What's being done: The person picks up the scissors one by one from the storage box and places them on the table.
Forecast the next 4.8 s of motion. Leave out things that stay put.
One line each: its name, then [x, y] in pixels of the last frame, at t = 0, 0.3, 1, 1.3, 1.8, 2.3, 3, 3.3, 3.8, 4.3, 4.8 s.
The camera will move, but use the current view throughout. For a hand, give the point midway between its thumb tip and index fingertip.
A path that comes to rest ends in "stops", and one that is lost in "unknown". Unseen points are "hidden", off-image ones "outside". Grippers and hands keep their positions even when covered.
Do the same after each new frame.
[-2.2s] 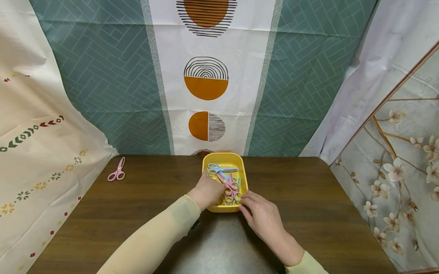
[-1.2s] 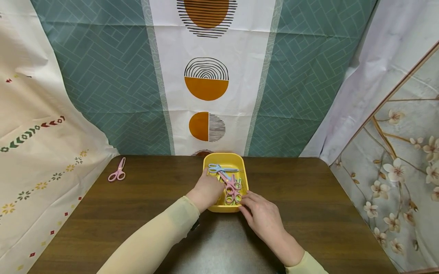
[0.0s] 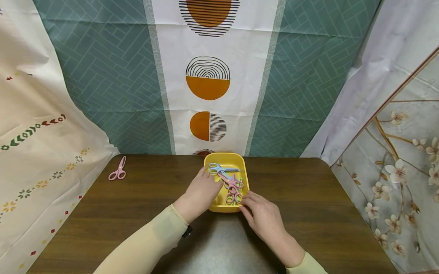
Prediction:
yellow scissors: [217, 183] [214, 183] [209, 183] [202, 182] [196, 183] [189, 187] [185, 192] [185, 194] stops
left hand: [215, 189] [211, 188] [203, 185] [196, 187] [190, 188] [182, 190] [180, 196] [180, 198] [178, 202] stops

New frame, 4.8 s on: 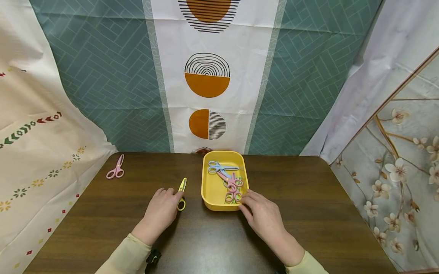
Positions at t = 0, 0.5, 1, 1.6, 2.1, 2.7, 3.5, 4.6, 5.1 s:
yellow scissors: [181, 194] [181, 194] [180, 193] [180, 193] [180, 194] [179, 194] [179, 194] [171, 185] [165, 182]
left hand: [174, 202] [175, 203] [181, 206] [187, 212] [186, 214] [184, 213] [184, 214] [176, 203] [172, 198]

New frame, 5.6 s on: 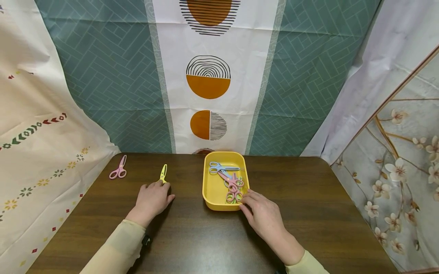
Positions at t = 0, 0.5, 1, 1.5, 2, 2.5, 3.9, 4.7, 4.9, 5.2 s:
yellow scissors: [162, 178] [157, 176] [151, 172] [146, 169] [143, 167] [139, 166] stops
left hand: [168, 194] [164, 191] [158, 186] [152, 182] [149, 179] [145, 179] [142, 179] stops

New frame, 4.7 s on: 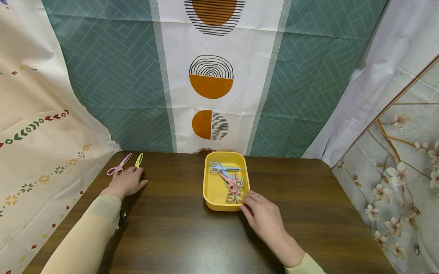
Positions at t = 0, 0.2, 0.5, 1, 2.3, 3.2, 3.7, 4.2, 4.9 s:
left hand: [142, 177] [142, 177] [143, 174] [147, 172] [169, 174] [184, 181] [199, 183] [213, 187] [223, 187]

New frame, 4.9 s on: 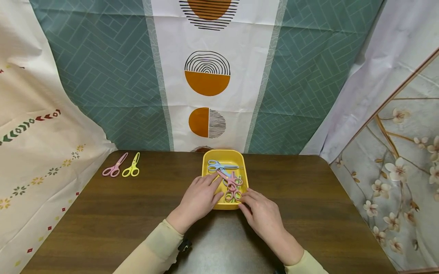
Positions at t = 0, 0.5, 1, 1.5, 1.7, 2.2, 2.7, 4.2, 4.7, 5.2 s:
left hand: [221, 186] [226, 187] [233, 185] [234, 185] [234, 185] [234, 186] [233, 189] [232, 190] [232, 188] [229, 188]

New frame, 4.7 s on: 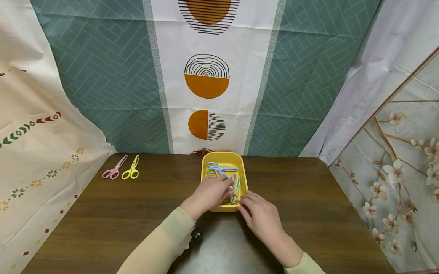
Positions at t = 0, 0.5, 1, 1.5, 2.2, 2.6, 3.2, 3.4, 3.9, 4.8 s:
pink scissors: [224, 184] [221, 183] [217, 183] [212, 183] [205, 183] [196, 182] [190, 185] [188, 186] [184, 191] [182, 194]
left hand: [231, 190] [228, 190] [224, 191] [218, 194] [210, 194] [203, 194] [195, 198] [193, 199] [189, 203] [188, 206]

